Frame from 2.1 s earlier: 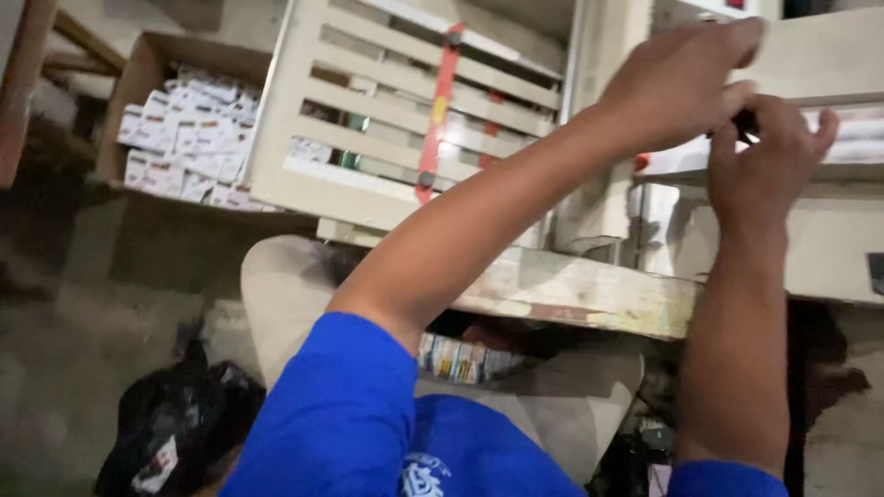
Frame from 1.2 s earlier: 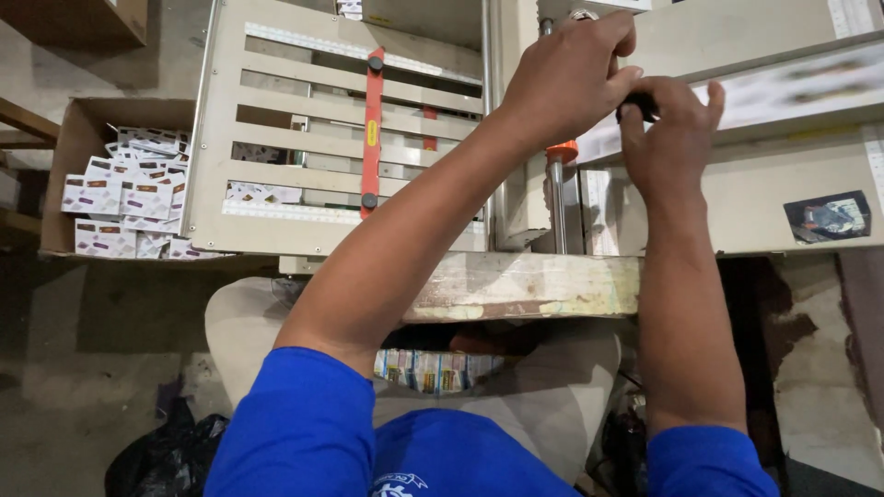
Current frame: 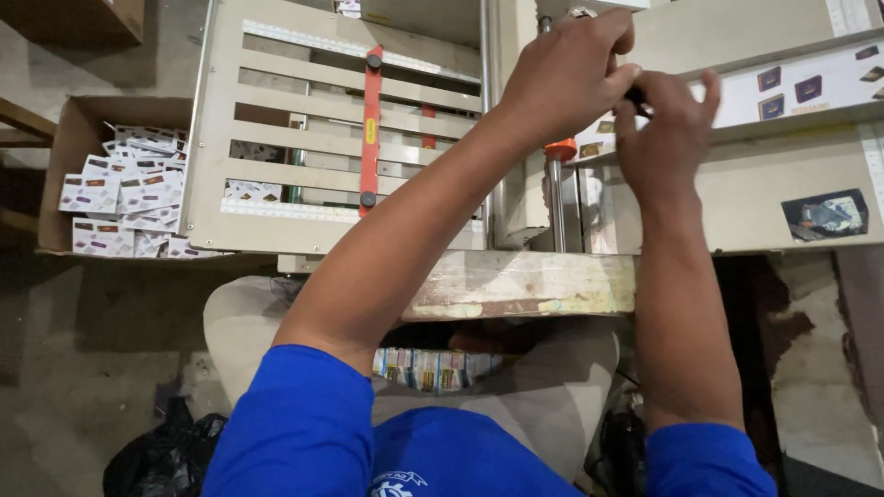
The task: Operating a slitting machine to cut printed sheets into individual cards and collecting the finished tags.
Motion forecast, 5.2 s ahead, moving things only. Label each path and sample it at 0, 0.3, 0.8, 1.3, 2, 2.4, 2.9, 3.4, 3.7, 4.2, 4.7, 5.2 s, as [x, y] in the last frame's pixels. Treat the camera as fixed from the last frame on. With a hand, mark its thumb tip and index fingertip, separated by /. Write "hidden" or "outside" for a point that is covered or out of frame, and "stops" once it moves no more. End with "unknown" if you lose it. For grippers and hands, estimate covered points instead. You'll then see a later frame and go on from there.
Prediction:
black feed wheel knob: [635, 98] [601, 132] [596, 129] [599, 127] [600, 125] [601, 123] [602, 122] [602, 122] [604, 122] [600, 121] [614, 107] [599, 123]
right hand: [631, 100]/[629, 82] [598, 141]/[600, 130] [590, 135]/[587, 118] [587, 133]/[592, 124] [589, 128]/[594, 124] [589, 130]/[596, 125] [589, 130]/[593, 121] [591, 131]/[591, 127] [591, 127]/[595, 129] [588, 128]/[595, 127] [615, 112]/[613, 98] [592, 135]/[590, 124]

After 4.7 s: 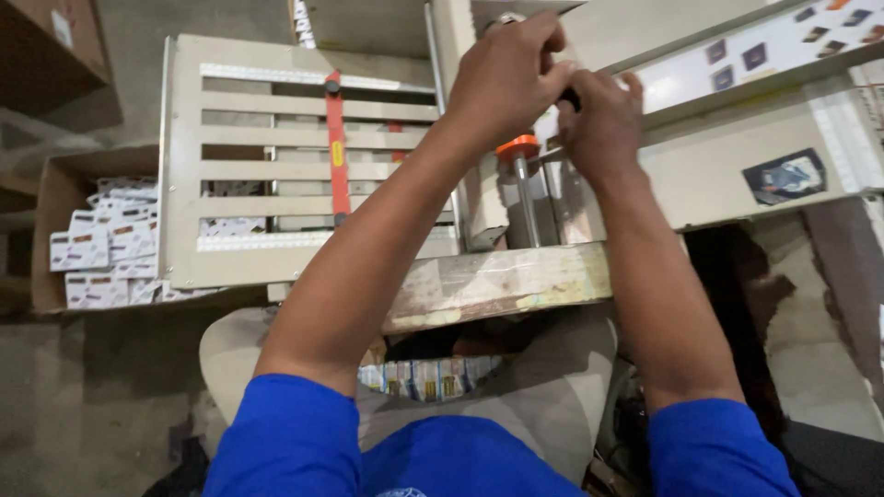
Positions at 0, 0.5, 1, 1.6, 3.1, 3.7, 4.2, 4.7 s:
black feed wheel knob: [569, 99] [558, 117] [558, 118] [557, 120] [556, 118] [567, 106] [556, 118] [555, 118]
right hand: [571, 104]/[567, 91] [553, 129]/[550, 118] [551, 129]/[550, 118] [553, 130]/[551, 119] [550, 129]/[553, 123] [569, 113]/[557, 97] [552, 127]/[550, 115] [555, 131]/[553, 118]

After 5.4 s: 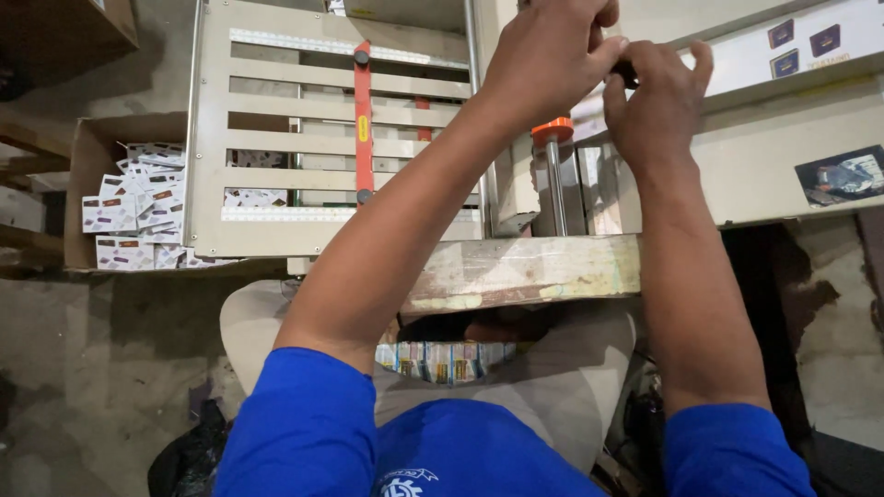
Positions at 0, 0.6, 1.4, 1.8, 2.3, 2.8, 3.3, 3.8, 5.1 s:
black feed wheel knob: [626, 73] [628, 73] [594, 99] [596, 100] [596, 99] [603, 97] [597, 99] stops
right hand: [622, 72]/[619, 61] [627, 73]/[622, 72] [590, 110]/[593, 98] [585, 111]/[589, 96] [590, 114]/[589, 95] [613, 102]/[600, 93] [595, 110]/[594, 96] [588, 113]/[590, 94] [605, 113]/[597, 105]

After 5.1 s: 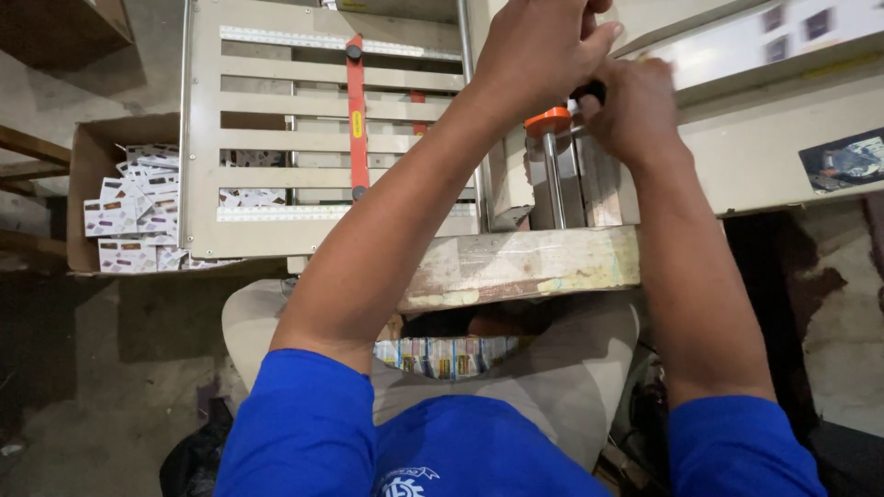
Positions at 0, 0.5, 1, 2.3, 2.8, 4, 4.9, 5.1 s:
black feed wheel knob: [590, 94] [618, 66] [599, 82] [589, 91] [589, 91] [587, 91] [586, 95] [594, 87]
right hand: [601, 102]/[594, 94] [617, 65]/[613, 60] [599, 91]/[589, 59] [580, 99]/[579, 83] [583, 100]/[578, 83] [585, 102]/[579, 83] [599, 106]/[597, 100] [591, 97]/[587, 76]

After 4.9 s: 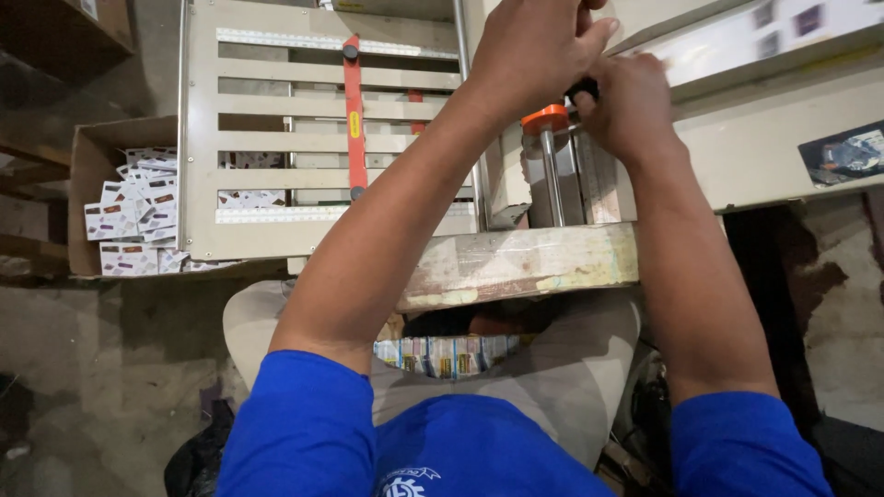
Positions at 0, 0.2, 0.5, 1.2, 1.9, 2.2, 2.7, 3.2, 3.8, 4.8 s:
left hand: [603, 29]/[588, 29] [600, 29]/[592, 28] [603, 29]/[592, 27] [605, 32]/[592, 28] [601, 30]/[586, 32] [604, 29]/[585, 39] [603, 32]/[579, 47] [602, 33]/[578, 51] [604, 30]/[583, 44] [606, 34]/[581, 42]
right hand: [597, 100]/[595, 95] [589, 92]/[585, 71] [583, 100]/[582, 80] [581, 101]/[576, 80] [578, 101]/[574, 80] [579, 99]/[577, 79] [581, 101]/[579, 85] [590, 88]/[585, 63] [574, 97]/[578, 79] [591, 89]/[580, 62]

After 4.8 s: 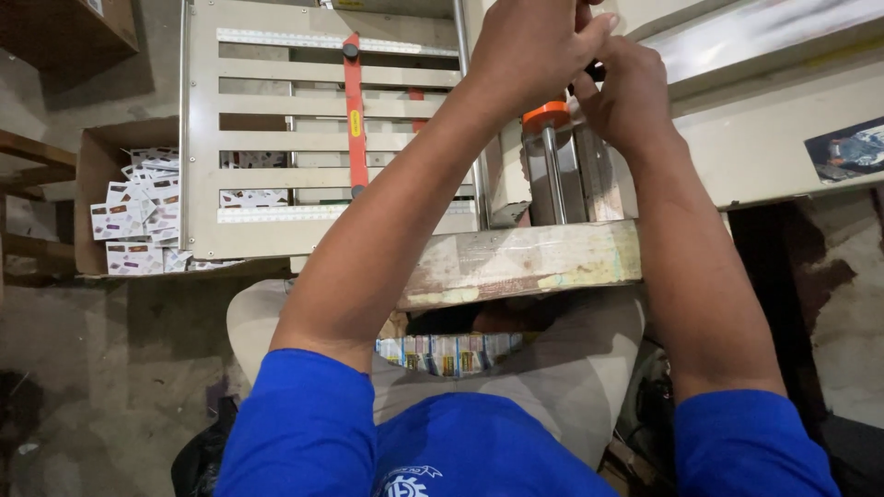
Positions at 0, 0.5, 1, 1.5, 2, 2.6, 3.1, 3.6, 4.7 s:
black feed wheel knob: [594, 72] [588, 79] [587, 78] [587, 78] [588, 80] [591, 74] [587, 82] [582, 87] [588, 80]
right hand: [593, 82]/[582, 55] [582, 92]/[581, 74] [581, 93]/[581, 74] [581, 93]/[580, 75] [581, 94]/[583, 78] [593, 85]/[582, 58] [585, 96]/[582, 82] [592, 96]/[591, 92] [583, 95]/[578, 73]

